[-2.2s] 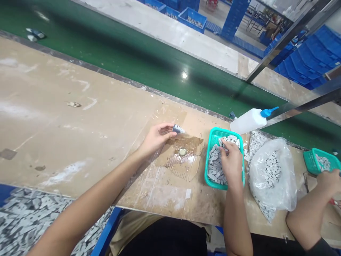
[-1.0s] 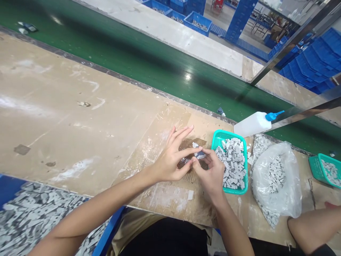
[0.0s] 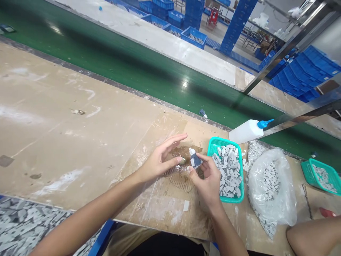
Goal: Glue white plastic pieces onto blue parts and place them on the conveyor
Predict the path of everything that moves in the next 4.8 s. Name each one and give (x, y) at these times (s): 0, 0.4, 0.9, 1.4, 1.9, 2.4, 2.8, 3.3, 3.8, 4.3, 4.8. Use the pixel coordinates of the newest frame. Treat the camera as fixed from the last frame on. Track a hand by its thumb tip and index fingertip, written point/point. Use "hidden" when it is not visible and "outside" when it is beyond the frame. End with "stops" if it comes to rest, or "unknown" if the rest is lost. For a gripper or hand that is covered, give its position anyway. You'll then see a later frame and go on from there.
blue plastic part with white tip: (195, 159) (196, 164) (177, 150) (160, 90) (148, 75) stops
blue plastic part with white tip: (203, 114) (203, 114) (203, 114) (203, 114) (201, 111) (222, 157) (189, 163) (166, 162) (158, 161) (158, 149) (162, 144)
small white plastic piece: hidden hidden hidden hidden hidden hidden hidden hidden (198, 166) (190, 159) (181, 160)
left hand: (184, 159)/(189, 138) (188, 164)/(193, 147) (181, 145)/(181, 135) (172, 92)/(164, 86) (183, 103)/(178, 101) (186, 130)/(186, 126) (186, 148)/(187, 137) (180, 138)/(188, 141) (179, 153)/(182, 144) (174, 148)/(177, 144) (172, 144)/(177, 139)
right hand: (190, 168)/(195, 156) (194, 173)/(198, 158) (191, 167)/(196, 152) (205, 178)/(199, 172) outside (233, 169)/(232, 163) (215, 169)/(213, 163) (220, 166)/(220, 155) (198, 163)/(196, 157) (192, 162)/(187, 155) (184, 165)/(182, 163)

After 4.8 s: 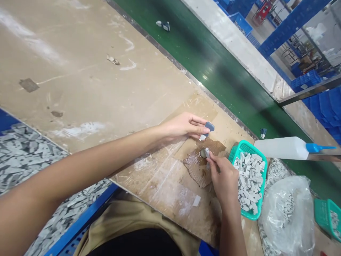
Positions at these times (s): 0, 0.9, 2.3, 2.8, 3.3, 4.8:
blue plastic part with white tip: (209, 128) (207, 134) (214, 153) (231, 143) (217, 81) (188, 58)
blue plastic part with white tip: (263, 132) (263, 132) (263, 132) (263, 132) (263, 132) (219, 130)
small white plastic piece: (207, 152) (209, 151) (217, 153) (227, 139) (215, 83) (192, 59)
left hand: (212, 132)/(213, 128) (210, 141)/(212, 132) (209, 158)/(216, 154) (221, 143)/(216, 136) (212, 81)/(208, 70) (219, 134)/(215, 129)
right hand: (210, 159)/(206, 156) (214, 159)/(209, 152) (220, 164)/(213, 153) (248, 166)/(245, 155) (240, 164)/(233, 160) (217, 160)/(212, 153)

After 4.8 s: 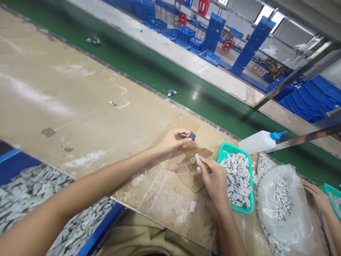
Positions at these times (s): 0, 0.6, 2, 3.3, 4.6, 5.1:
blue plastic part with white tip: (192, 136) (188, 134) (195, 154) (195, 160) (193, 154) (191, 152)
small white plastic piece: (198, 158) (191, 159) (204, 155) (198, 158) (195, 148) (191, 145)
left hand: (194, 139)/(193, 137) (190, 139)/(190, 135) (194, 161)/(196, 156) (196, 166)/(199, 161) (193, 155)/(194, 148) (187, 153)/(190, 145)
right hand: (200, 162)/(196, 157) (195, 165)/(190, 159) (208, 162)/(205, 154) (208, 165)/(198, 157) (222, 162)/(221, 152) (224, 164)/(225, 157)

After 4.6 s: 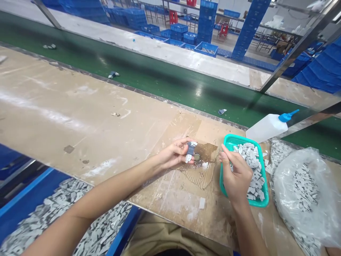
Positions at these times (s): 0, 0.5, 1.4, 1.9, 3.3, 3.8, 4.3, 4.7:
blue plastic part with white tip: (222, 111) (222, 111) (222, 111) (222, 111) (222, 111) (222, 111) (169, 90) (192, 122)
small white plastic piece: hidden hidden hidden (227, 161) (219, 154) (221, 154) (229, 150) (239, 144)
right hand: (224, 155)/(221, 145) (231, 157)/(231, 149) (231, 165)/(226, 163) (230, 160)/(228, 161) (328, 141)/(317, 146) (330, 139)/(320, 143) unknown

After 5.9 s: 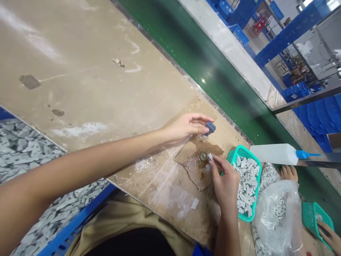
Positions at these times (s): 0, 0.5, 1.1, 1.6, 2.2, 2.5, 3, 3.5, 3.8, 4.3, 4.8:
blue plastic part with white tip: (210, 128) (205, 129) (204, 133) (208, 151) (210, 155) (210, 154) (218, 144) (215, 132) (225, 95) (234, 82) (234, 82)
small white plastic piece: (210, 156) (196, 153) (193, 151) (213, 150) (212, 147) (214, 145) (230, 142) (220, 126) (224, 90) (242, 80) (242, 80)
left hand: (212, 133)/(213, 123) (210, 132)/(214, 125) (211, 139)/(215, 132) (205, 153)/(212, 152) (209, 161)/(215, 158) (210, 162)/(212, 157) (210, 146)/(215, 136) (204, 128)/(209, 122) (217, 95)/(217, 91) (223, 118)/(225, 117) (240, 145)/(233, 143)
right hand: (212, 162)/(210, 156) (207, 162)/(204, 156) (208, 162)/(205, 155) (224, 164)/(223, 155) (220, 166)/(217, 156) (218, 165)/(214, 154) (234, 162)/(231, 147) (233, 169)/(232, 158) (231, 170)/(227, 160) (231, 169)/(224, 161) (235, 168)/(230, 160)

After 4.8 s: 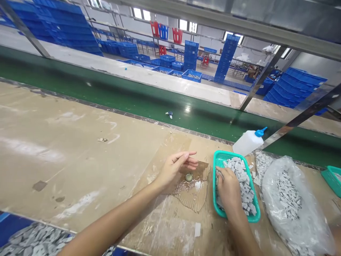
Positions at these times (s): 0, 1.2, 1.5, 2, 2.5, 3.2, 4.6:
blue plastic part with white tip: hidden (212, 133) (212, 133) (212, 133) (212, 133) (212, 133) (181, 158)
small white plastic piece: hidden hidden hidden (222, 164) (219, 166) (225, 166) (194, 172)
left hand: (192, 154)/(196, 154) (199, 166)/(204, 165) (200, 167)/(204, 166) (183, 154)/(202, 162) (182, 158)/(203, 167) (196, 139)/(198, 136) (184, 160)/(185, 154)
right hand: (220, 172)/(215, 167) (220, 170)/(218, 165) (220, 169)/(221, 163) (223, 168)/(222, 160) (218, 169)/(222, 158) (231, 162)/(219, 166) (197, 176)/(193, 169)

